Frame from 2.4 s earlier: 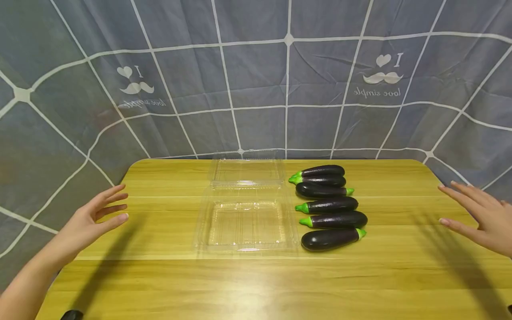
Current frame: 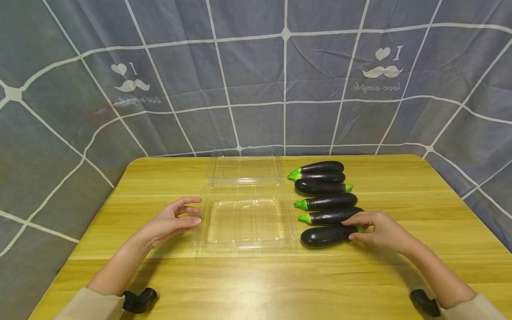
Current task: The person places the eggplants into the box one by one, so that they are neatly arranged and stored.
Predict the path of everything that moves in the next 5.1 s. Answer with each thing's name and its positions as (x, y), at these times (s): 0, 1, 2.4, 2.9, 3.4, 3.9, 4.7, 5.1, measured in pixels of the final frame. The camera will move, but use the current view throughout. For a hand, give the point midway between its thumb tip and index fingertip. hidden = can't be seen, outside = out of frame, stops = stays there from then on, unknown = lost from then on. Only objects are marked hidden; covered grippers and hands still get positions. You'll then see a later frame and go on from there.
purple eggplant with green stem: (330, 235) (329, 238) (330, 233) (332, 222) (322, 213) (305, 207) (272, 200) (257, 196)
right hand: (344, 232) (342, 240) (344, 237) (349, 227) (339, 218) (321, 211) (285, 202) (268, 197)

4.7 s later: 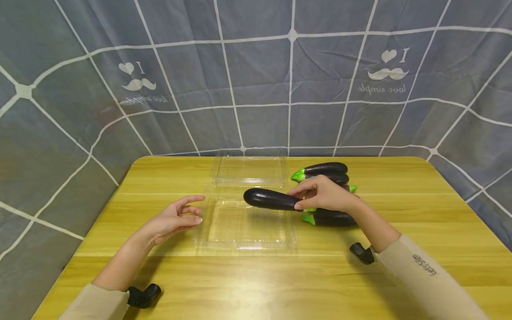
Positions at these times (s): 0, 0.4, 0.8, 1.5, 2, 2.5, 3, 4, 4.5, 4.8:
purple eggplant with green stem: (277, 200) (262, 196) (250, 195) (244, 202) stops
right hand: (290, 202) (273, 197) (260, 196) (252, 201) (251, 203) (251, 206) (250, 202) (284, 194) (312, 199) (326, 201)

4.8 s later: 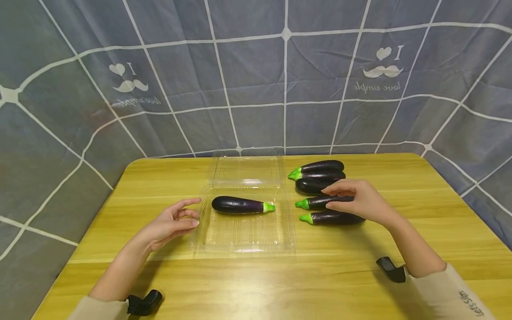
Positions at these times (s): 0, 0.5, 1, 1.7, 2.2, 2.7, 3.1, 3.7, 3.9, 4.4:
purple eggplant with green stem: (334, 218) (334, 218) (334, 218) (333, 217) (333, 219) (334, 221) (332, 222) (330, 216) (330, 213) (321, 210)
right hand: (323, 200) (342, 202) (353, 205) (352, 210) (350, 216) (351, 219) (351, 220) (350, 216) (352, 212) (345, 206)

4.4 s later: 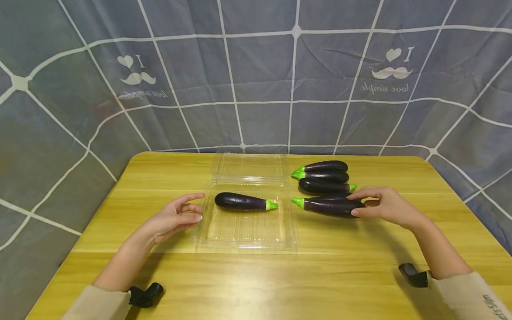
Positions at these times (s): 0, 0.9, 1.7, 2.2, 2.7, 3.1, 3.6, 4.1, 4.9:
purple eggplant with green stem: (330, 207) (304, 202) (275, 203) (258, 205) (246, 211) (244, 212) stops
right hand: (348, 206) (323, 200) (293, 201) (276, 202) (263, 207) (259, 209) stops

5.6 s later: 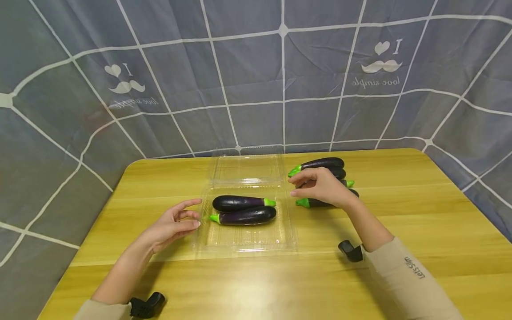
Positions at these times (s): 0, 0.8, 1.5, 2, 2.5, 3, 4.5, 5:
right hand: (288, 190) (332, 185) (343, 188) (342, 191) (341, 194) (340, 200) (340, 195) (340, 194)

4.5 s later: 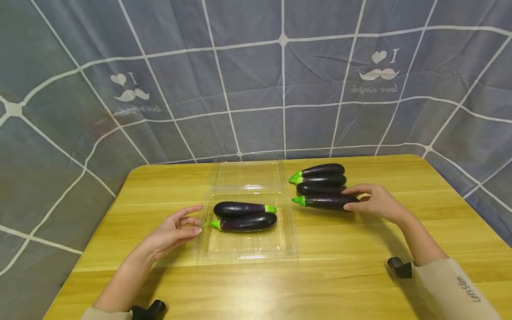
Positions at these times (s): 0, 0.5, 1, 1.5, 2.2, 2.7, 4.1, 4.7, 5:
purple eggplant with green stem: (327, 201) (326, 200) (330, 196) (316, 197) (288, 207) (274, 214) (248, 232) (246, 234) (244, 235)
right hand: (341, 200) (341, 199) (346, 196) (331, 196) (304, 207) (290, 211) (258, 230) (256, 231) (254, 233)

